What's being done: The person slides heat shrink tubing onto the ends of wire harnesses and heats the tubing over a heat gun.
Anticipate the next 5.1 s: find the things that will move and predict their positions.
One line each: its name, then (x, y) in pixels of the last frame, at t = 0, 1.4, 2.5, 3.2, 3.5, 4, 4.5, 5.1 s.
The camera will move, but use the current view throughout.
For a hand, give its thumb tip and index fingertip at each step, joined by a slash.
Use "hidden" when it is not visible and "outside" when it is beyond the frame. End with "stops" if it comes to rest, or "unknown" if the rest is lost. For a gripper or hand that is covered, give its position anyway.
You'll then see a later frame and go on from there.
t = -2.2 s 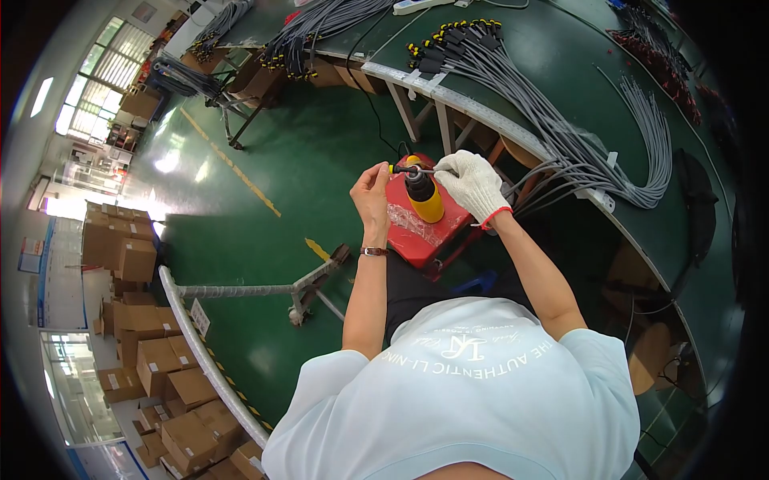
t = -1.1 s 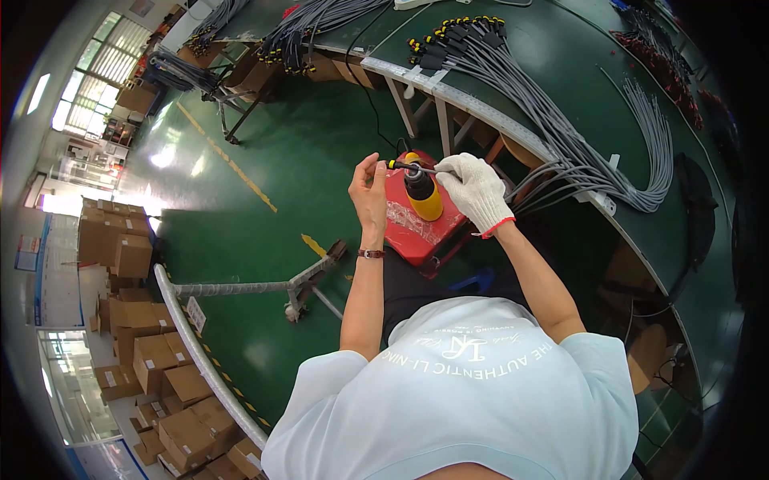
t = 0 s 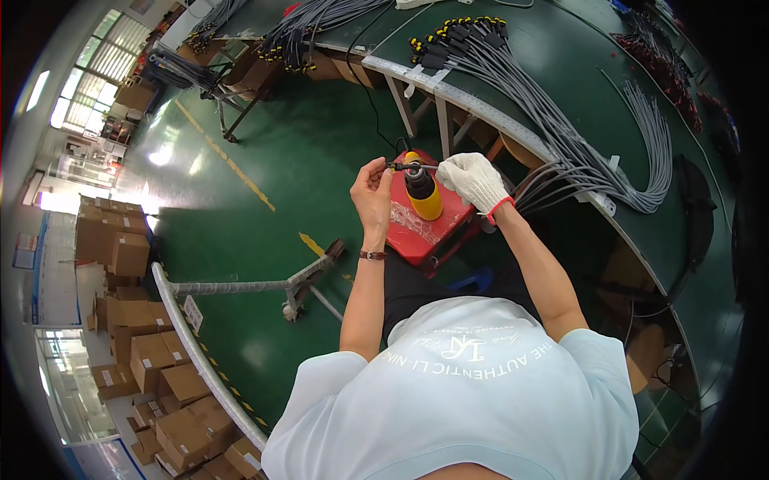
grey wire harness with black sleeve and yellow-black connector: (416, 167) (407, 171) (409, 176) (418, 163) (450, 240) hidden hidden hidden
grey wire harness with black sleeve and yellow-black connector: hidden hidden hidden hidden hidden hidden (513, 37) (406, 193)
grey wire harness with black sleeve and yellow-black connector: hidden hidden hidden hidden hidden hidden (503, 39) (367, 206)
left hand: (387, 169)/(383, 159) (380, 174)/(374, 163) (379, 173)/(375, 161) (366, 165)/(363, 159) (352, 172)/(352, 165) (369, 179)/(368, 170) (354, 186)/(345, 177) (323, 199)/(358, 170)
right hand: (444, 172)/(449, 183) (434, 173)/(436, 179) (437, 180)/(436, 171) (444, 173)/(441, 179) (483, 190)/(486, 189) (558, 146)/(561, 141) (593, 59)/(575, 57) (448, 207)/(444, 215)

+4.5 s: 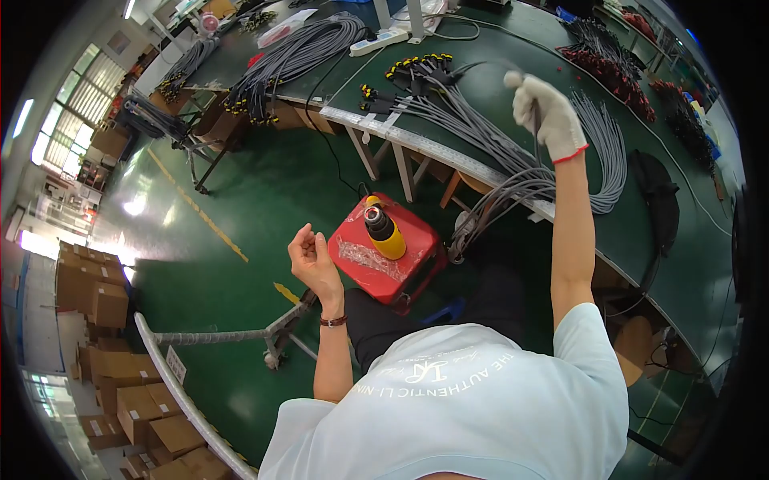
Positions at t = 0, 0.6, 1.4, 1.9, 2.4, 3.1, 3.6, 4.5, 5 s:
grey wire harness with black sleeve and yellow-black connector: (452, 76) (361, 237) (358, 264) (387, 252) (385, 243) (372, 262) (374, 264) (373, 261) (376, 210)
grey wire harness with black sleeve and yellow-black connector: (442, 79) (330, 251) (363, 283) (397, 278) hidden hidden hidden hidden (402, 263)
left hand: (317, 234)/(308, 226) (289, 249)/(318, 219) (347, 255)/(341, 242) (375, 260)/(380, 260) (355, 256)/(365, 250) (360, 268)/(358, 253) (375, 270)/(373, 255) (366, 269)/(357, 245) (367, 306)/(350, 297)
right hand: (528, 82)/(511, 83) (400, 245)/(398, 253) (372, 267)/(375, 275) (395, 256)/(394, 252) (398, 244)/(392, 247) (377, 275)/(376, 262) (378, 271)/(378, 253) (389, 263)/(390, 259) (394, 213)/(397, 220)

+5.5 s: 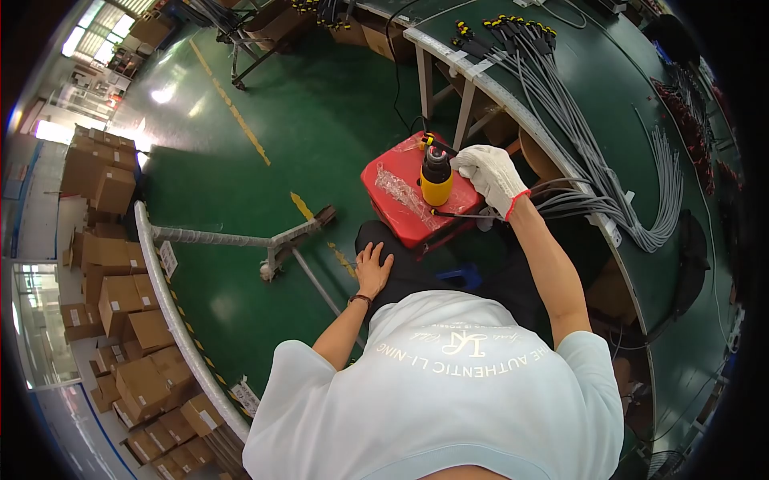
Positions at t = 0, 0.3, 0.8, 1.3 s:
right hand: (460, 164)/(463, 167) (460, 156)/(458, 155) (468, 154)/(467, 145) (466, 155)/(468, 145)

